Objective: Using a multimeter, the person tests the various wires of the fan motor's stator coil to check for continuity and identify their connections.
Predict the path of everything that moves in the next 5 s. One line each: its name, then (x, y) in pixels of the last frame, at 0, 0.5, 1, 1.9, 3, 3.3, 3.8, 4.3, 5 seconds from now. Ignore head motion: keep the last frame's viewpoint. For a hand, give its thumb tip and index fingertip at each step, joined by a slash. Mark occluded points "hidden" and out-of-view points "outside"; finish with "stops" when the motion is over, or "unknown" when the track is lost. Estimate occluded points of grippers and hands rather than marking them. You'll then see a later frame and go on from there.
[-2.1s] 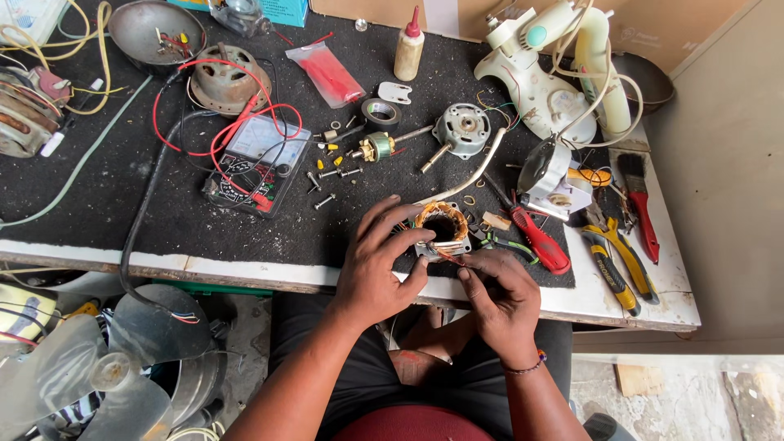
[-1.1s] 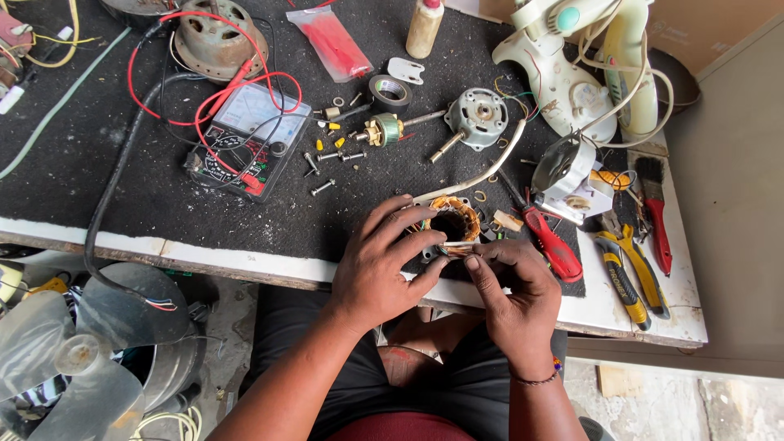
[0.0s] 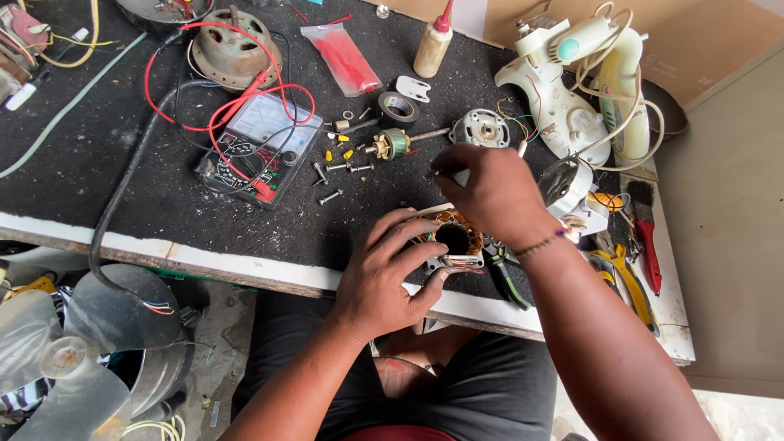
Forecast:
short reddish-brown insulating sleeve: hidden hidden hidden (474, 284) (415, 227) (400, 212) (400, 212) hidden hidden
left hand: (445, 266)/(448, 251) (436, 262)/(440, 253) (446, 265)/(450, 263) (446, 265)/(445, 264) (449, 271)/(433, 265) (446, 273)/(444, 263) (435, 279)/(479, 267) (440, 265)/(446, 255) (437, 264)/(438, 257)
right hand: (438, 183)/(435, 167) (494, 267)/(496, 260) (471, 290)/(476, 284) (487, 301)/(495, 302) (487, 251)/(491, 247) (460, 295)/(461, 286) (451, 294)/(454, 284) (450, 290)/(457, 285) (443, 278)/(447, 272)

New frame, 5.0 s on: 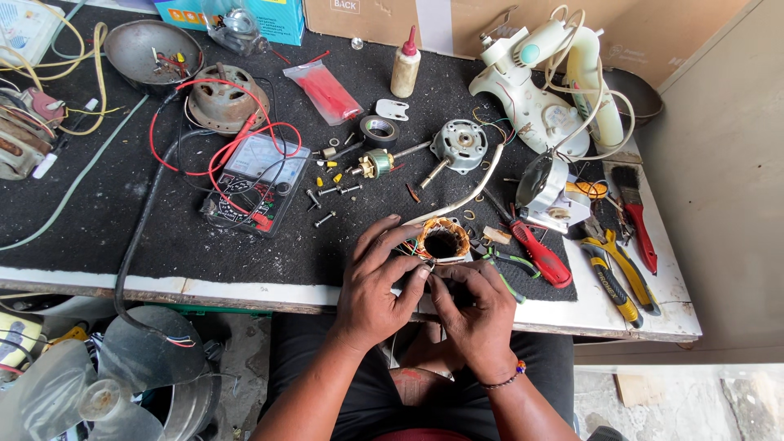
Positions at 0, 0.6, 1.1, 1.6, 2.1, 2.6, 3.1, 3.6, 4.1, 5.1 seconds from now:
left hand: (423, 267)/(424, 261) (423, 273)/(424, 269) (421, 274)/(431, 263) (433, 275)/(444, 263) (431, 271)/(446, 265) (430, 276)/(439, 271) (415, 278)/(436, 277) (436, 277)/(434, 276) (432, 277)/(440, 271) (428, 269)/(430, 264)
right hand: (434, 280)/(437, 274) (440, 285)/(447, 285) (434, 286)/(444, 278) (440, 285)/(443, 284) (441, 286)/(445, 286) (462, 276)/(466, 270) (463, 280)/(463, 275) (454, 294)/(454, 288) (447, 304)/(441, 288) (452, 297)/(450, 282)

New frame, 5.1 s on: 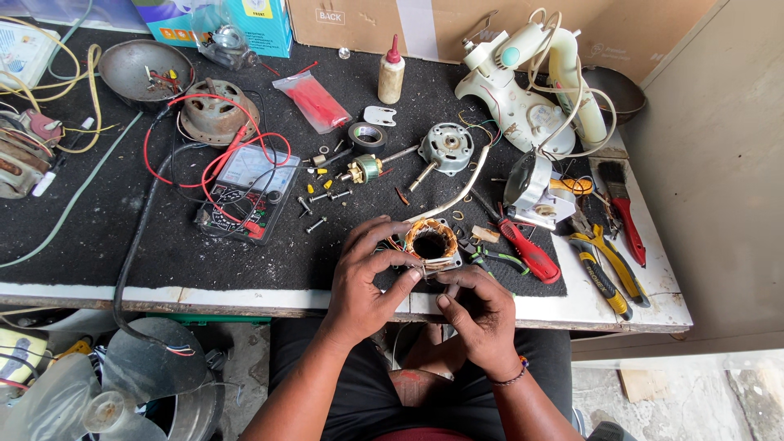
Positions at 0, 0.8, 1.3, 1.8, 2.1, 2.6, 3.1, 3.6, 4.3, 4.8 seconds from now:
copper-wound fan motor stator with white cable: (430, 246) (430, 246) (429, 246) (430, 245) (429, 245) (429, 246) (429, 246) (429, 245) (422, 243) (419, 234)
short grey insulating sleeve: hidden hidden hidden hidden (440, 261) (439, 260) (438, 262) (484, 237) (435, 212) (405, 196)
left hand: (415, 268)/(418, 263) (408, 278)/(411, 276) (403, 279)/(406, 275) (406, 276)/(410, 272) (408, 279)/(420, 256) (416, 268)/(423, 258) (415, 264)/(425, 257) (412, 267)/(425, 256) (398, 274)/(408, 257) (396, 272)/(397, 273)
right hand: (441, 295)/(439, 281) (453, 277)/(458, 252) (453, 276)/(457, 256) (454, 275)/(457, 252) (452, 273)/(453, 259) (450, 272)/(452, 257) (450, 266)/(450, 268) (491, 235)/(491, 234) (418, 171)/(413, 161) (400, 193)/(395, 190)

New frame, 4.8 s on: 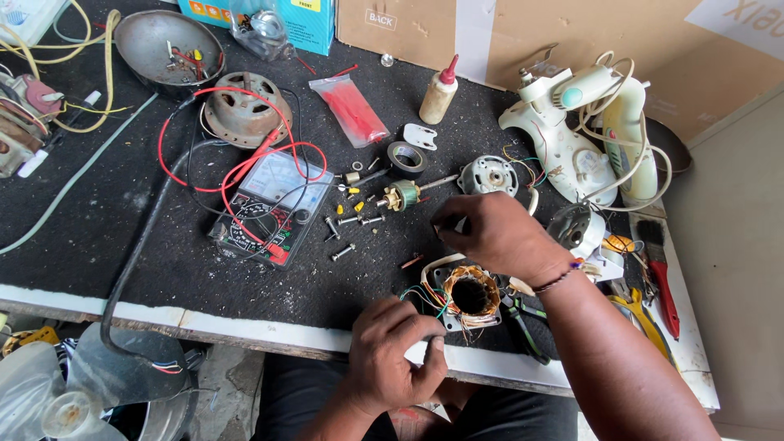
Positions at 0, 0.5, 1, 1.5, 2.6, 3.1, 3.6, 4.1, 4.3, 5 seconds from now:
copper-wound fan motor stator with white cable: (469, 295) (469, 295) (476, 310) (485, 308) (480, 306) stops
short grey insulating sleeve: (439, 233) (427, 253) (427, 253) (427, 253) (427, 253) (427, 253) (427, 253) (427, 253) hidden hidden
left hand: (441, 340)/(438, 337) (439, 324)/(441, 314) (445, 327)/(457, 309) (464, 308)/(480, 300) (481, 304)/(475, 305) (455, 300)/(460, 297) (456, 295)/(456, 291) (467, 301)/(467, 298) (489, 350)/(505, 313) (472, 353)/(476, 344)
right hand: (441, 235)/(434, 230) (506, 255)/(503, 243) (509, 332)/(517, 328) (517, 334)/(518, 326) (512, 334)/(514, 322) (513, 333)/(515, 321) (507, 334)/(509, 323) (492, 342)/(502, 340) (493, 344)/(503, 342) (481, 355)/(490, 355)

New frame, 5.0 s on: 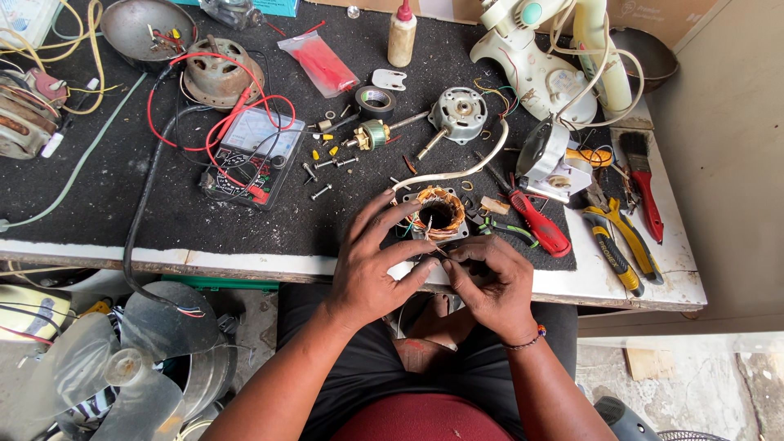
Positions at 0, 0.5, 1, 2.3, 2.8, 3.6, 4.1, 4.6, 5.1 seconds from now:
left hand: (434, 258)/(435, 247) (421, 247)/(440, 198) (436, 232)/(439, 192) (431, 223)/(421, 189) (444, 242)/(434, 199) (441, 228)/(426, 222) (439, 224)/(422, 222) (438, 227)/(423, 222) (413, 236)/(421, 221)
right hand: (443, 259)/(452, 258) (451, 248)/(470, 227) (463, 244)/(476, 236) (449, 246)/(456, 222) (448, 250)/(453, 220) (457, 248)/(458, 245) (450, 253)/(443, 242) (446, 254)/(445, 232) (446, 254)/(450, 224)

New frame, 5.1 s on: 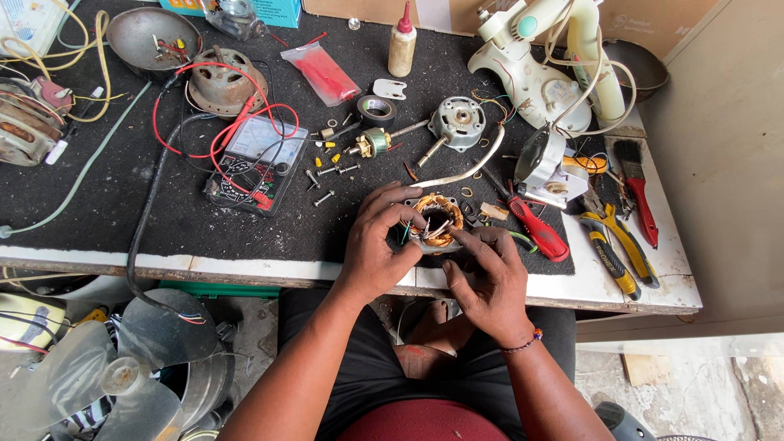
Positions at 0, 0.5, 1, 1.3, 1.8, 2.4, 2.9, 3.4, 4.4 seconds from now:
left hand: (415, 242)/(423, 227) (405, 236)/(413, 222) (417, 245)/(420, 228) (419, 243)/(422, 231) (419, 244)/(422, 235) (423, 248)/(428, 233) (421, 246)/(429, 235) (435, 237)/(431, 227) (420, 230)/(423, 230)
right hand: (448, 259)/(452, 229) (448, 259)/(452, 232) (450, 261)/(453, 242) (449, 265)/(459, 227) (452, 260)/(449, 245) (456, 252)/(452, 235) (452, 243)/(464, 239) (447, 237)/(443, 232) (485, 207)/(481, 204)

